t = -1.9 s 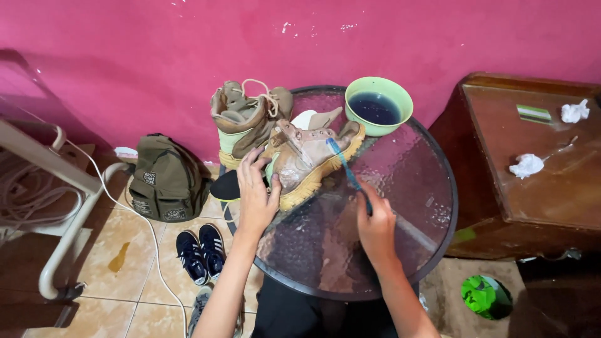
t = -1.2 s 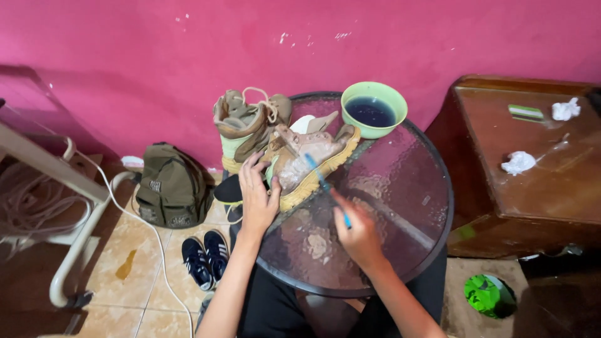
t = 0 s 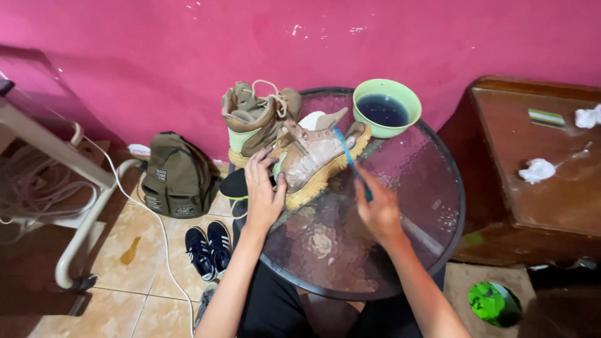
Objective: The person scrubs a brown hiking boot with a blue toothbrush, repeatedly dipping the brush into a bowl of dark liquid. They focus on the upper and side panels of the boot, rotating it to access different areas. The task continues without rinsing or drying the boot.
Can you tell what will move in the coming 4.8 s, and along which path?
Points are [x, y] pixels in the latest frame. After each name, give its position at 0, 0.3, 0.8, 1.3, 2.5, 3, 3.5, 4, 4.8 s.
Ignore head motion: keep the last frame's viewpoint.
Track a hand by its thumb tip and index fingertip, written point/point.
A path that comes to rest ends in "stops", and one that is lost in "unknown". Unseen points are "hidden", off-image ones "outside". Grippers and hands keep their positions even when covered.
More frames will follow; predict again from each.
blue toothbrush: [352, 161] [341, 182] [358, 171] [345, 180] [361, 163] [347, 164] [327, 156] [320, 172] [312, 178]
left hand: [282, 173]/[277, 161] [280, 172]/[278, 161] [293, 180]/[281, 159] [293, 180]/[286, 159] [291, 176]/[287, 160] [290, 176]/[288, 161] [289, 176]/[287, 160] [288, 178]/[286, 152] [287, 177]/[286, 151]
right hand: [358, 184]/[356, 170] [352, 200]/[348, 186] [359, 192]/[358, 182] [355, 195]/[354, 186] [366, 179]/[364, 167] [356, 178]/[351, 165] [337, 171]/[333, 155] [329, 186]/[324, 173] [327, 196]/[323, 182]

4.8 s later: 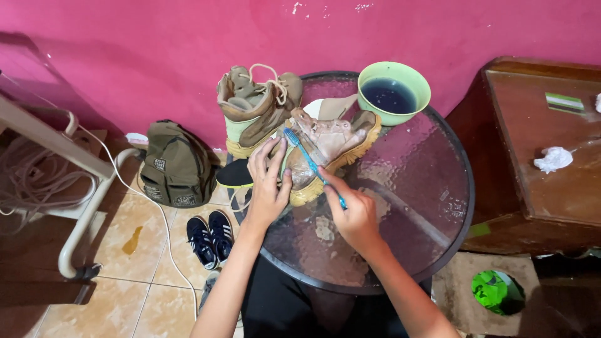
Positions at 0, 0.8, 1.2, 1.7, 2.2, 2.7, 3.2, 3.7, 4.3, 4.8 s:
unlaced brown hiking boot with yellow sole: [324, 150] [325, 149] [327, 148] [325, 146] [322, 147] [325, 149] [328, 150] [328, 151] [333, 153] [335, 155]
blue toothbrush: [315, 168] [322, 161] [313, 164] [321, 167] [333, 156] [340, 150] [337, 153] [333, 154] [345, 151] [334, 165]
left hand: [289, 167]/[286, 140] [289, 168]/[287, 140] [289, 169]/[287, 144] [289, 167]/[287, 140] [290, 167]/[295, 138] [294, 171]/[299, 139] [296, 171]/[290, 138] [298, 173]/[295, 142] [300, 175]/[306, 148] [300, 177]/[311, 151]
right hand: [331, 187]/[326, 172] [336, 182]/[330, 167] [326, 184]/[320, 168] [331, 188]/[325, 174] [340, 179]/[337, 167] [346, 173]/[342, 160] [343, 178]/[337, 165] [344, 179]/[338, 166] [353, 168]/[348, 153] [344, 191]/[341, 171]

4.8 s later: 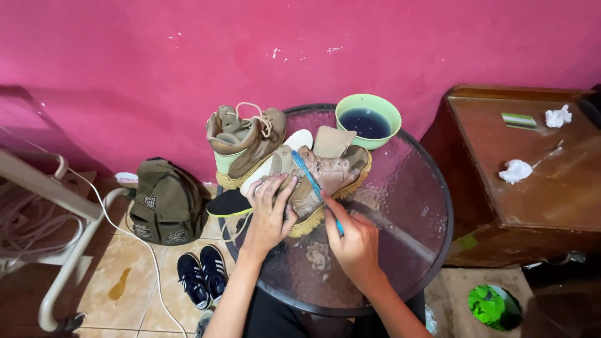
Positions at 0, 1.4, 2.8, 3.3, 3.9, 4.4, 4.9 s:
unlaced brown hiking boot with yellow sole: [317, 181] [305, 175] stops
blue toothbrush: [316, 191] [317, 194] [316, 196] [328, 202] [320, 215] [332, 204] [325, 211]
left hand: [287, 204]/[294, 179] [273, 193]/[270, 171] [259, 190]/[268, 171] [260, 188]/[265, 169] [259, 195]/[265, 171] [264, 193]/[265, 172] [267, 189]/[263, 171]
right hand: [328, 214]/[323, 195] [333, 207]/[327, 199] [333, 216]/[327, 208] [342, 221]/[336, 213] [333, 231]/[326, 222] [344, 224]/[337, 215] [343, 222]/[337, 215]

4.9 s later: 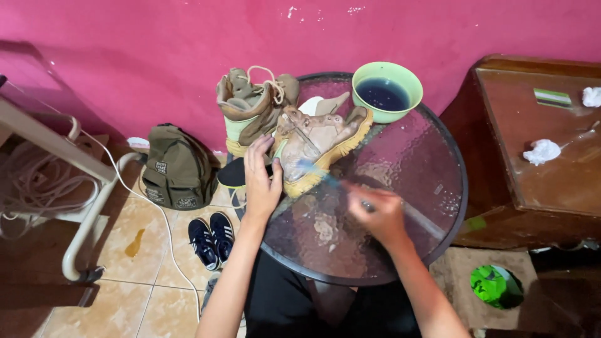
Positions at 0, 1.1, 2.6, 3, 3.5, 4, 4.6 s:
blue toothbrush: [334, 184] [357, 160] [331, 163] [316, 195] [318, 198] [337, 184] [327, 190]
left hand: [276, 158]/[273, 140] [285, 163]/[275, 142] [275, 168]/[276, 142] [269, 170]/[276, 141] stops
right hand: [352, 196]/[347, 189] [368, 178]/[366, 168] [345, 185]/[337, 175] [341, 204]/[336, 197] [335, 206]/[328, 199] [348, 201]/[345, 194] [346, 204]/[339, 195]

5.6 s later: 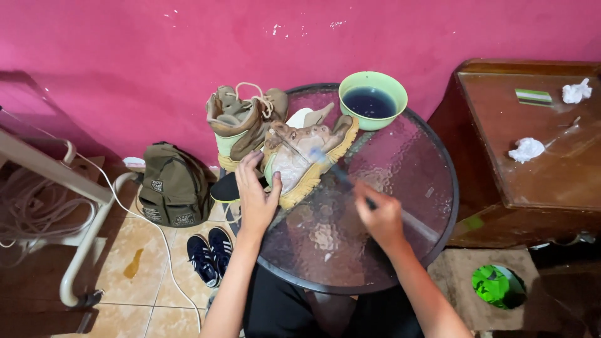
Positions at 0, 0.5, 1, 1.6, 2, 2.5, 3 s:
blue toothbrush: [343, 177] [344, 177] [352, 181] [362, 172] [351, 180] [346, 182] [336, 187]
left hand: [278, 174]/[262, 157] [278, 175]/[268, 159] [278, 174]/[272, 161] [278, 175]/[271, 162] [279, 174]/[271, 162] [277, 173]/[269, 161] [264, 172]/[268, 161]
right hand: [357, 193]/[354, 185] [359, 191]/[358, 183] [364, 191]/[364, 185] [373, 189]/[372, 183] [361, 200]/[361, 193] [355, 204]/[353, 194] [350, 205]/[344, 193]

